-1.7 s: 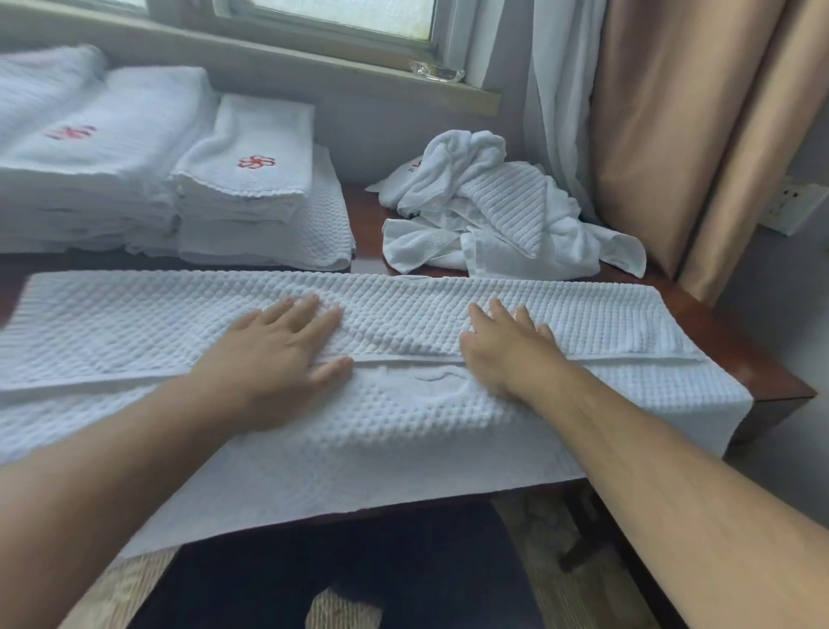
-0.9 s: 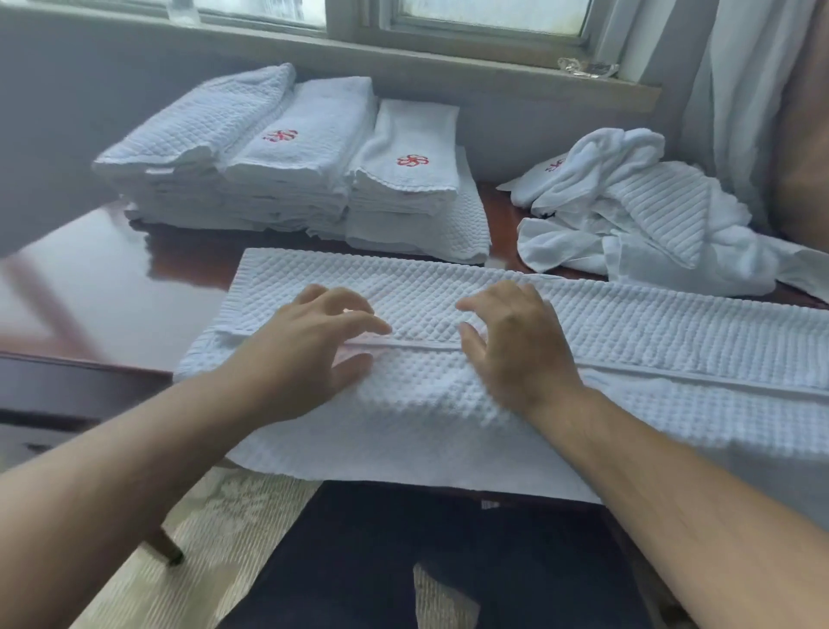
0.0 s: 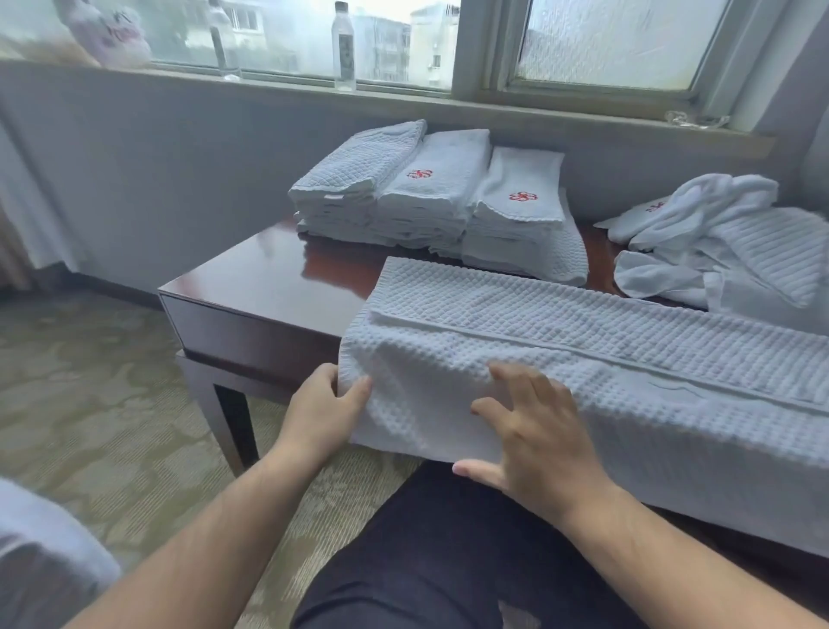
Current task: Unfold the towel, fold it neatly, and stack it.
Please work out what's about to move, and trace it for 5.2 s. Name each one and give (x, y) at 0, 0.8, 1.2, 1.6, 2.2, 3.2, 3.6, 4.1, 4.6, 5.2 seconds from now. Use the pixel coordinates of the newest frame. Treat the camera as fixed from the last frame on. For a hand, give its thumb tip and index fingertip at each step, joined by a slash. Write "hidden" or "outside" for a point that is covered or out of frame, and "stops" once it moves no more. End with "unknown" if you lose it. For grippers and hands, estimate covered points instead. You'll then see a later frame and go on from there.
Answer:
white waffle-textured towel: (596, 383) (594, 361) (564, 343) (577, 356) (630, 377) (609, 360) (578, 350) (533, 340) (568, 336) (588, 376)
left hand: (369, 375)/(355, 383) (415, 300)/(435, 270) (429, 237)/(403, 275) (420, 262)/(397, 280) (588, 323)/(572, 319) (522, 274)/(487, 274) (462, 265)/(462, 249) (736, 348)/(730, 318) (752, 361)/(717, 350) outside/(734, 353)
right hand: (462, 483)/(487, 425) (532, 257)/(532, 275) (507, 263)/(540, 287) (514, 290)/(535, 300) (683, 355)/(694, 380) (631, 296)/(656, 313) (594, 282)/(602, 289) (787, 368)/(815, 368) outside outside

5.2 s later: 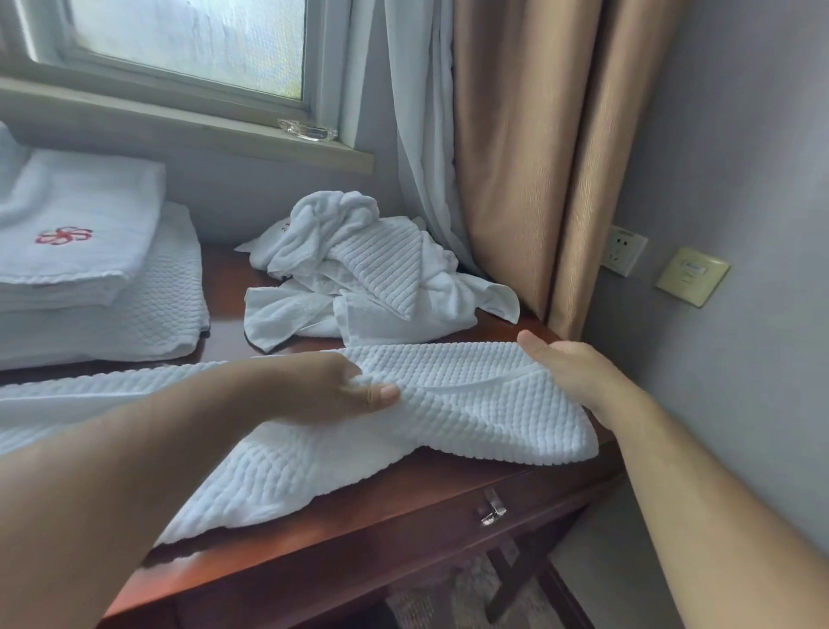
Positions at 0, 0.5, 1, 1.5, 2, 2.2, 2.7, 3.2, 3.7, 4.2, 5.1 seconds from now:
white waffle-textured towel: (253, 447) (287, 433) (251, 422) (240, 406) (206, 437) (193, 442) (222, 436) (228, 423) (212, 430) (211, 431) (168, 435)
left hand: (405, 388)/(351, 403) (396, 363)/(365, 339) (367, 358)/(356, 337) (346, 338)/(350, 322) (313, 387)/(313, 363) (255, 392)/(257, 352) outside outside outside outside outside
right hand: (515, 333)/(521, 368) (524, 324)/(539, 344) (541, 359)/(548, 376) (534, 323)/(534, 339) (403, 363)/(430, 343) (409, 366)/(433, 343) (91, 438)/(154, 380) (36, 455)/(83, 395) outside/(25, 419) outside outside

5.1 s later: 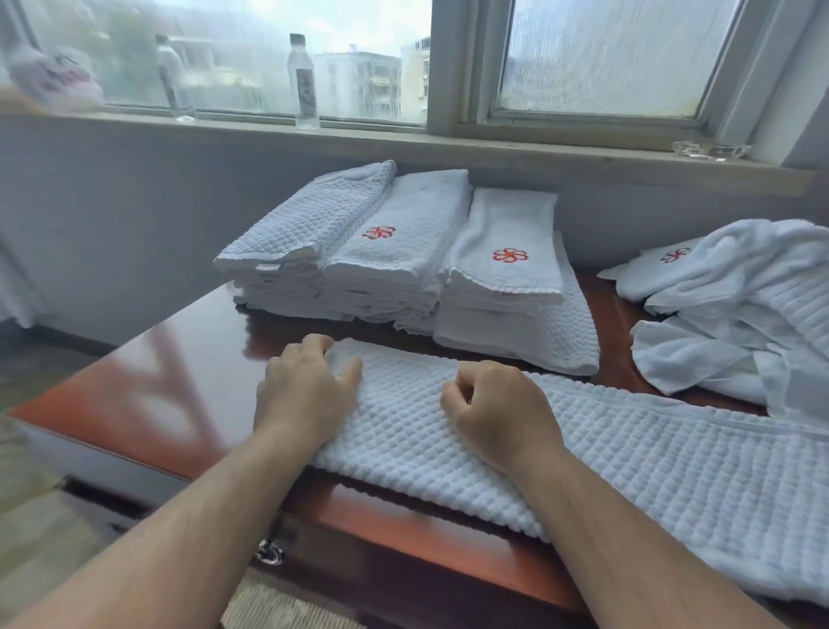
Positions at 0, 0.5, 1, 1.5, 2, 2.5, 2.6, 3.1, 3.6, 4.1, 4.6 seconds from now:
white waffle-textured towel: (596, 454) (589, 457) (608, 473) (632, 471) (581, 458) (556, 476) (557, 477) (584, 482) (771, 449) outside outside
left hand: (356, 356)/(327, 339) (344, 384)/(311, 377) (383, 365)/(409, 328) (353, 366)/(354, 350) (329, 330)/(371, 335) (319, 321)/(404, 312) (321, 319)/(405, 309) (340, 321)/(397, 306) (652, 354)/(644, 307) (819, 457)/(800, 395) outside
right hand: (454, 383)/(470, 412) (454, 378)/(468, 409) (464, 302)/(426, 378) (447, 348)/(420, 385) (400, 323)/(385, 371) (365, 352)/(361, 380) (365, 351)/(360, 377) (451, 393)/(409, 377) outside/(782, 332) outside outside

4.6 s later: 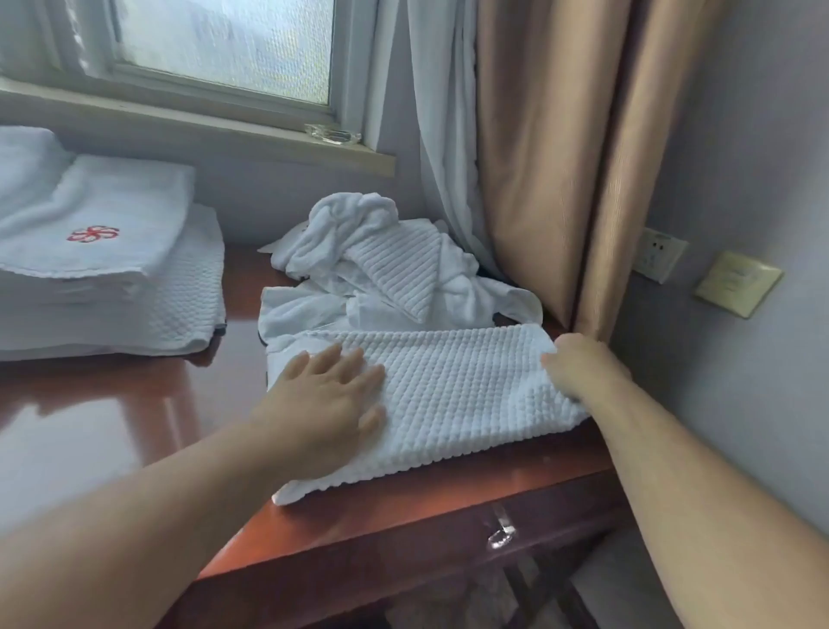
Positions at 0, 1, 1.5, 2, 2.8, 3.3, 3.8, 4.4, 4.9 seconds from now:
white waffle-textured towel: (427, 399) (321, 419) (245, 452) (169, 471) (67, 342) (161, 290) (176, 258) (170, 271) (173, 275)
left hand: (384, 400)/(383, 354) (175, 394)/(157, 335) (68, 426)/(27, 417) outside outside outside/(2, 250) (10, 166)/(50, 190) (44, 185)/outside (25, 199)/(28, 178)
right hand: (551, 352)/(553, 361) (260, 427)/(277, 375) (182, 422)/(187, 459) (22, 398)/(72, 340) outside (139, 118)/(147, 138) (160, 117)/(156, 140) (154, 187)/(171, 205) (97, 172)/(138, 169)

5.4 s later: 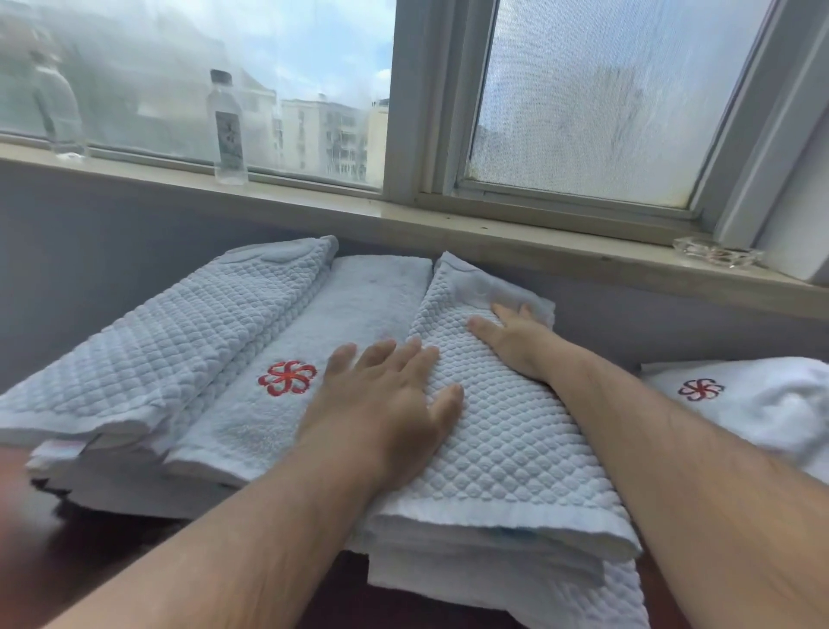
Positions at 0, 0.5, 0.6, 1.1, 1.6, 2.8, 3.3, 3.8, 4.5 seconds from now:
white waffle-textured towel: (492, 409) (485, 397) (485, 395) (472, 360) stops
left hand: (457, 378)/(438, 333) (456, 381)/(435, 336) (451, 381)/(431, 339) outside/(824, 566) outside outside outside outside/(826, 485) outside/(820, 476)
right hand: (469, 316)/(493, 303) (526, 374)/(514, 353) (542, 401)/(516, 389) outside outside outside outside outside outside

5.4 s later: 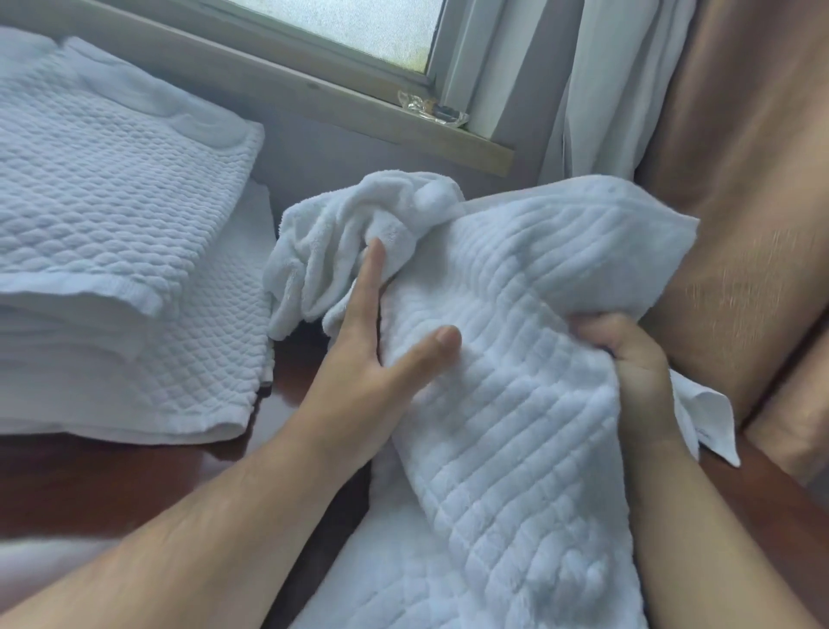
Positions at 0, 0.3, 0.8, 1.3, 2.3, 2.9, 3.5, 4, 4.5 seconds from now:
white quilted towel: (505, 415) (493, 432) (471, 394) (482, 358) outside outside outside outside outside
left hand: (463, 336)/(382, 231) (451, 357)/(376, 244) (435, 296)/(386, 225) (443, 216)/(405, 114) unknown
right hand: (560, 324)/(539, 307) (529, 278)/(526, 311) (492, 253)/(488, 272) (620, 206)/(592, 216) outside/(387, 606) outside/(473, 549) outside/(129, 609) outside outside/(226, 628)

